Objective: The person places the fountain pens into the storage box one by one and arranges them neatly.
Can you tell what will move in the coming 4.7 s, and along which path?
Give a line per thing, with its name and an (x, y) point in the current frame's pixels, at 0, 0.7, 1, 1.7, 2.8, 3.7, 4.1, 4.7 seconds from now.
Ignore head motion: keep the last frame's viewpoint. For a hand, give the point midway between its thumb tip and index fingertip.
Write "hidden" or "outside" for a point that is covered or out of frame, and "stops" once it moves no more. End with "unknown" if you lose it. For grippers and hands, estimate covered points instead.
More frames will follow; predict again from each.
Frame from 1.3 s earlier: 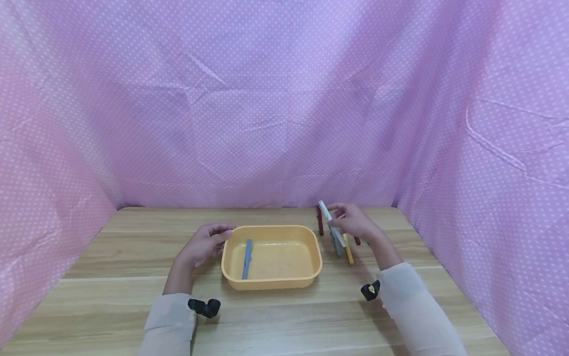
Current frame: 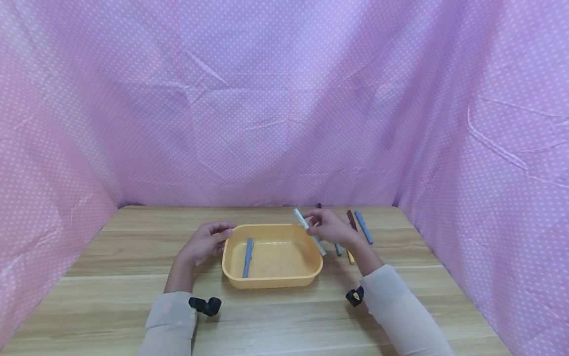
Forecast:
white fountain pen: (309, 231) (298, 234) (293, 238) (284, 244) (269, 254) (263, 261) (262, 261) (258, 261)
right hand: (302, 226) (289, 229) (284, 233) (275, 239) (263, 250) (256, 262) stops

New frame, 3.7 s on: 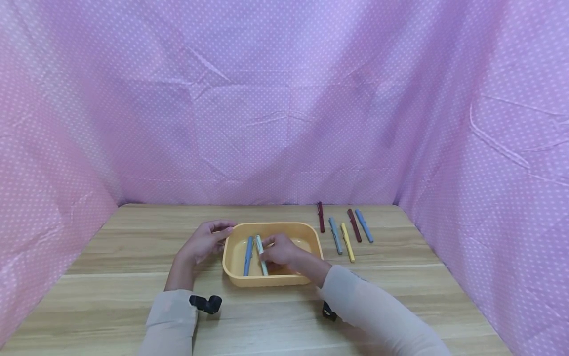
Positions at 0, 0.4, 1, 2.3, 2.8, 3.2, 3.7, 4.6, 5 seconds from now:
right hand: (255, 257) (254, 258) (253, 256) (251, 259) (258, 252) (263, 246) (275, 237) (297, 219) (312, 213)

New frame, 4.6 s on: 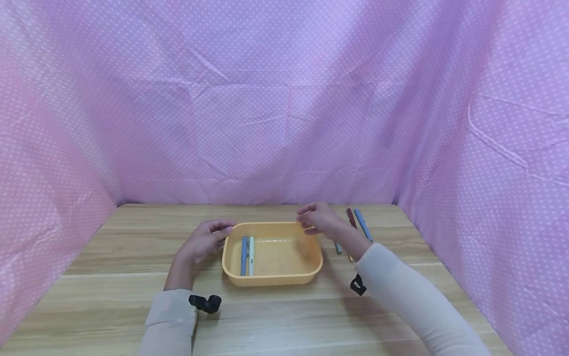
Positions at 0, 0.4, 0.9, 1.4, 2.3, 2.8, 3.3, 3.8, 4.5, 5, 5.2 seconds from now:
right hand: (296, 218) (311, 212) (330, 209) (349, 211) (367, 216) (367, 223) (365, 224) (360, 226) (362, 226) stops

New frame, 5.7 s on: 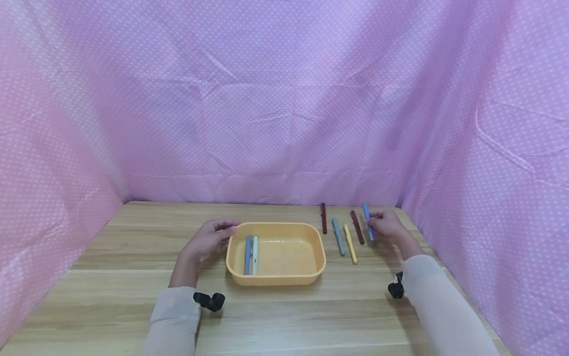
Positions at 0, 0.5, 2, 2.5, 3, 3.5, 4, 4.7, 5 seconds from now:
blue fountain pen: (369, 222) (360, 215) (327, 211) (317, 211) (306, 213) (298, 220) (289, 227) (279, 237) (273, 240)
right hand: (367, 221) (360, 213) (325, 205) (314, 207) (303, 209) (294, 215) (286, 225) (274, 236) (269, 239)

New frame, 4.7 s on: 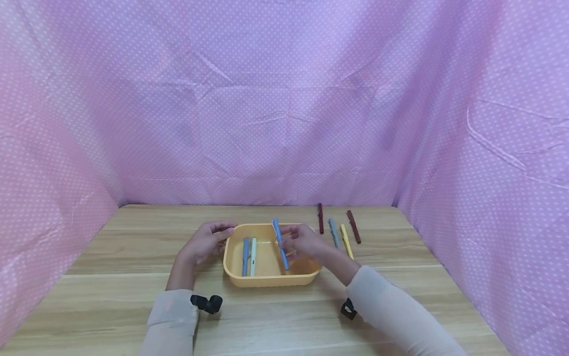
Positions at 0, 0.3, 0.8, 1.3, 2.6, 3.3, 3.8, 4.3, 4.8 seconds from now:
blue fountain pen: (281, 243) (275, 247) (267, 247) (262, 248) (256, 251) stops
right hand: (276, 242) (271, 245) (262, 247) (256, 251) (253, 252) (256, 248) (268, 233) (281, 223) (297, 217)

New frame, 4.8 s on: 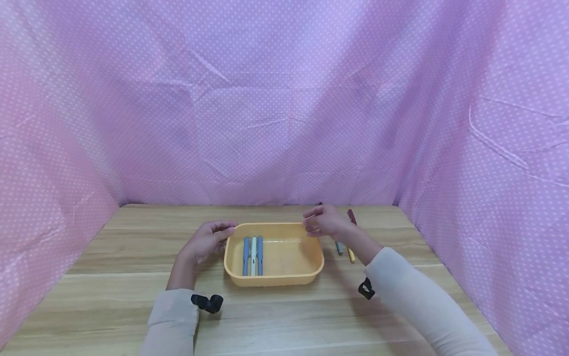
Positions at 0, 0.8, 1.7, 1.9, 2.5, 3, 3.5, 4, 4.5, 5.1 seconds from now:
right hand: (303, 222) (327, 218) (345, 220) (349, 221) (357, 219) (358, 220) (356, 223) stops

